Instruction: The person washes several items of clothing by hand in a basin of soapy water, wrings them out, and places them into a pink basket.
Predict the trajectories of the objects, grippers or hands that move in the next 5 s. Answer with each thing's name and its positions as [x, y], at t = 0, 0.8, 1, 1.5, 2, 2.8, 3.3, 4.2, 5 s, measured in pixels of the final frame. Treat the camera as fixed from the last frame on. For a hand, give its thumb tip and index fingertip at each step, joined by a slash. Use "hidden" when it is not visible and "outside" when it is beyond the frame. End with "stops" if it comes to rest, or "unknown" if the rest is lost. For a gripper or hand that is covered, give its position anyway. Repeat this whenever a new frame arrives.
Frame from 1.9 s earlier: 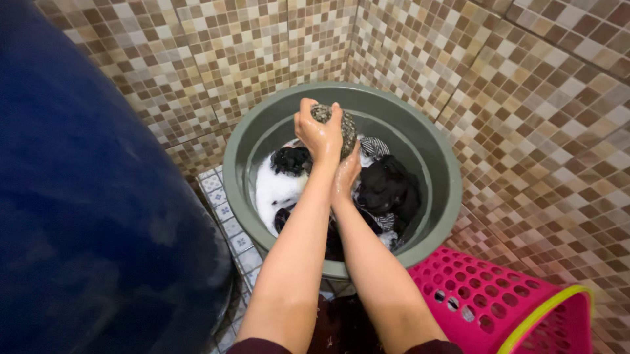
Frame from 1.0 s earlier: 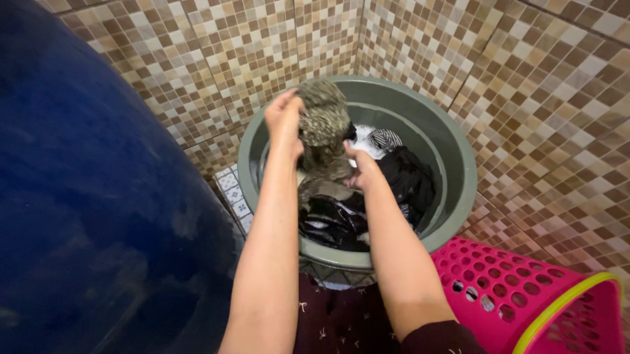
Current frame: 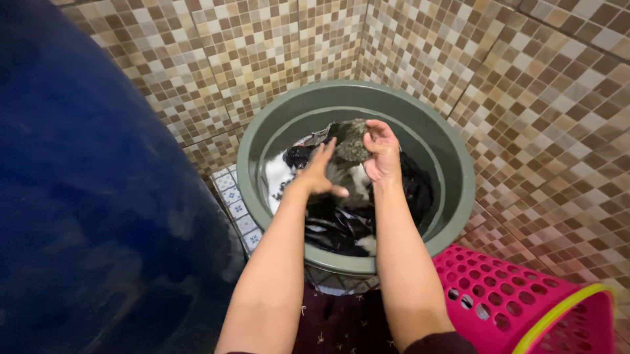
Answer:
olive speckled garment: [349, 152] [324, 166] [318, 148] [343, 135] [330, 173] [339, 136] [309, 182] [333, 159] [341, 122]
left hand: [340, 192]/[328, 142] [334, 128]/[311, 116] [325, 96]/[306, 85] [297, 91]/[278, 87] [340, 153]/[329, 115] [318, 168]/[297, 144] [319, 216]/[312, 190] [341, 191]/[306, 151] [285, 123]/[285, 113]
right hand: [363, 139]/[371, 123] [351, 141]/[357, 126] [320, 165]/[334, 145] [402, 93]/[398, 81] [335, 156]/[332, 134] [361, 106]/[357, 92] [333, 199]/[328, 181] [334, 155]/[333, 149] [438, 105]/[424, 89]

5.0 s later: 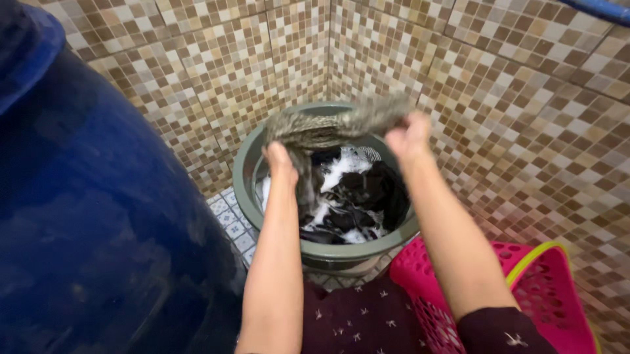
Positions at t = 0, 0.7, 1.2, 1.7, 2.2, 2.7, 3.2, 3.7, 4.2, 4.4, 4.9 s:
olive speckled garment: [325, 130] [325, 146] [306, 155] [331, 148] [304, 152] [311, 145] [312, 143] [312, 138] [317, 127] [318, 142] [329, 144]
left hand: [277, 137]/[275, 129] [276, 116]/[290, 106] [264, 137]/[268, 142] [263, 132]/[288, 131] [279, 110]/[283, 113] [303, 127]/[286, 120] [316, 128]/[315, 129] [312, 128]/[311, 127] [333, 140]/[304, 127] [330, 132]/[318, 129] [277, 122]/[290, 121]
right hand: [401, 106]/[388, 95] [355, 141]/[335, 134] [312, 193]/[324, 131] [362, 148]/[343, 141] [329, 168]/[311, 151] [307, 172]/[318, 169] [325, 165]/[332, 124] [351, 138]/[321, 142] [322, 163]/[350, 125] [322, 160]/[342, 130] [359, 152]/[323, 143]

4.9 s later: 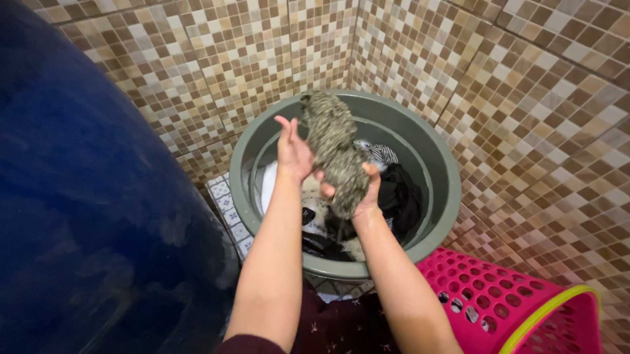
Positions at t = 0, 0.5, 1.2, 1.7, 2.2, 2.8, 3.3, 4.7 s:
olive speckled garment: [335, 152] [316, 163] [335, 141] [329, 159] [434, 168] outside hidden hidden
small gray striped cloth: hidden hidden hidden hidden hidden [353, 158] [353, 158] [316, 141]
left hand: [281, 118]/[297, 117] [320, 123]/[307, 106] [341, 135]/[330, 121] [328, 137]/[311, 129] [389, 129]/[398, 133] [532, 322]/[544, 318] [483, 286]/[492, 277] [300, 167]/[305, 162]
right hand: [368, 166]/[328, 150] [316, 188]/[330, 148] [326, 171]/[346, 155] [320, 188]/[341, 158] [427, 202]/[435, 177] outside [480, 319]/[485, 304] [332, 148]/[326, 136]

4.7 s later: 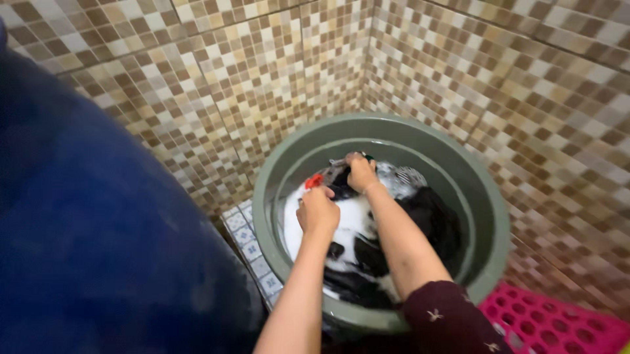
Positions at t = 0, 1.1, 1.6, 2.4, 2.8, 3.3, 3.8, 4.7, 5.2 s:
small gray striped cloth: [337, 167] [361, 170] [331, 177] [336, 156] [338, 175] [341, 199] [398, 168] [375, 204] [361, 186]
left hand: [325, 200]/[330, 195] [331, 217]/[325, 206] [322, 211]/[318, 194] [328, 210]/[324, 201] [328, 214]/[321, 205] [334, 212]/[303, 177] [365, 198]/[359, 193] [377, 189]/[373, 179] [371, 184]/[365, 184]
right hand: [353, 172]/[345, 160] [367, 141]/[364, 134] [322, 198]/[323, 188] [337, 114]/[336, 111] [327, 209]/[327, 206] [314, 185]/[315, 185] [433, 125]/[431, 114] [364, 213]/[357, 207] [344, 207]/[353, 203]

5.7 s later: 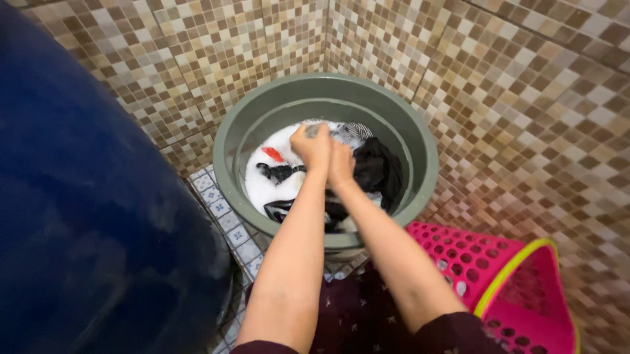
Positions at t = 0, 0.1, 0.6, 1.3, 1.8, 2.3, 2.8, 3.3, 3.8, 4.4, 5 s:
small gray striped cloth: [314, 132] [336, 129] [564, 241] [486, 310] hidden hidden hidden hidden hidden hidden hidden
beige garment: [307, 124] [307, 124] [307, 124] [307, 124] [307, 124] [303, 137] [293, 153] [300, 142] [305, 151] [295, 144] [301, 162]
left hand: [322, 124]/[318, 129] [340, 122]/[335, 127] [501, 243]/[519, 225] [473, 227]/[485, 225] [351, 140]/[354, 133] [276, 161]/[275, 147] [278, 159]/[277, 152] [298, 173]/[269, 137] [289, 140]/[273, 134] [262, 126]/[251, 108] [299, 148]/[283, 130]
right hand: [318, 148]/[324, 145] [332, 142]/[341, 137] [526, 245]/[549, 238] [515, 227]/[513, 223] [380, 137]/[377, 132] [309, 140]/[311, 134] [293, 154]/[298, 157] [301, 116]/[299, 115] [327, 122]/[324, 128] [321, 123]/[316, 111] [304, 150]/[292, 110]

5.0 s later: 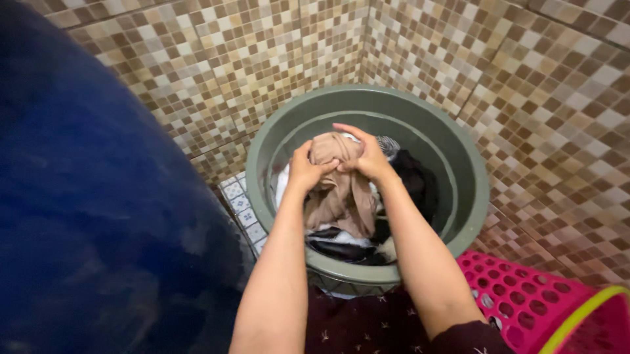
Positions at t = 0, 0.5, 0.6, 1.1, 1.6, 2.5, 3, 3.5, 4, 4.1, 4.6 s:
beige garment: [338, 182] [337, 186] [336, 186] [338, 191] [340, 187] [338, 186] [318, 169] [324, 161] [311, 137] [305, 130] [328, 172]
left hand: [336, 166]/[321, 145] [310, 142]/[312, 135] [316, 144]/[319, 137] [308, 151]/[308, 135] [339, 176]/[324, 177] [341, 193]/[330, 150] [284, 129]/[276, 117] [327, 164]/[327, 152] [308, 118]/[309, 116] [296, 107]/[301, 108] [314, 122]/[318, 117]
right hand: [342, 170]/[333, 128] [350, 169]/[352, 146] [346, 179]/[352, 147] [343, 172]/[344, 167] [373, 138]/[370, 132] [355, 146]/[355, 136] [355, 201]/[343, 176] [350, 135]/[344, 126] [345, 167]/[333, 161] [345, 165]/[337, 153] [357, 140]/[353, 132]

